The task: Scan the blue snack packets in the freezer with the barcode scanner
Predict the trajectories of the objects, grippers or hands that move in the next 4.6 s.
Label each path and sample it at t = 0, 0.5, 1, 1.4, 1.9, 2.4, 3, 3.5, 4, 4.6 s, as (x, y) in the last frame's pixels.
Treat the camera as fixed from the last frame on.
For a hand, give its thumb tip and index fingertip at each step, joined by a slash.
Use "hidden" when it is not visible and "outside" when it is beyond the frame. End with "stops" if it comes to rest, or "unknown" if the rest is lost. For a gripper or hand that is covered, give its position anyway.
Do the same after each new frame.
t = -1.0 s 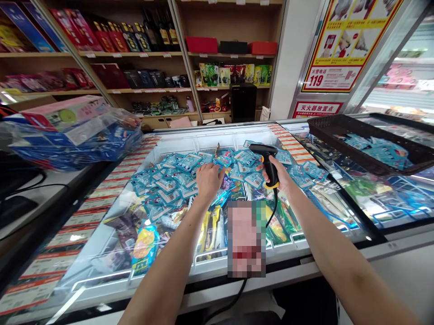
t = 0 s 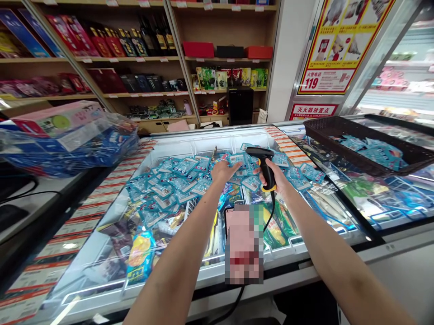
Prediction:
black handheld barcode scanner: (264, 162) (263, 163) (257, 167) (253, 169) (252, 169) (251, 169) (260, 165) (268, 162) stops
blue snack packet: (236, 162) (219, 160) (219, 161) (220, 161) (218, 161) (218, 161) (169, 166) (171, 169) stops
left hand: (239, 162)/(230, 167) (218, 170)/(214, 166) (218, 171)/(212, 166) (218, 171)/(213, 166) (218, 171)/(212, 167) (217, 171)/(212, 167) (165, 170)/(160, 165) (217, 182)/(208, 166) (219, 174)/(218, 165) (242, 173)/(239, 160)
right hand: (267, 159)/(258, 165) (266, 160)/(257, 165) (259, 166)/(252, 171) (256, 169)/(252, 178) (255, 171)/(248, 174) (255, 172)/(247, 175) (264, 164)/(255, 168) (272, 159)/(263, 163) stops

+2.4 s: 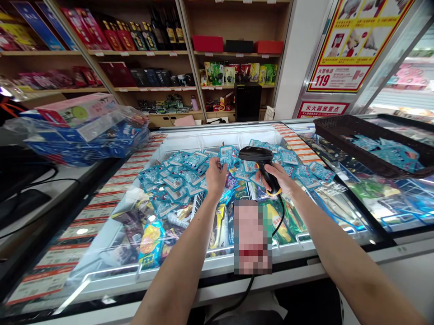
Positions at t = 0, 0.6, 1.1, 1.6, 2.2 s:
black handheld barcode scanner: (262, 163) (271, 161) (279, 158) stops
blue snack packet: (227, 155) (180, 158) (182, 162) stops
left hand: (226, 165)/(221, 161) (177, 162)/(172, 157) (226, 176)/(218, 160) (229, 168)/(227, 159) (251, 168)/(248, 155)
right hand: (266, 167)/(258, 170) (276, 159)/(266, 163) (284, 155)/(273, 159) stops

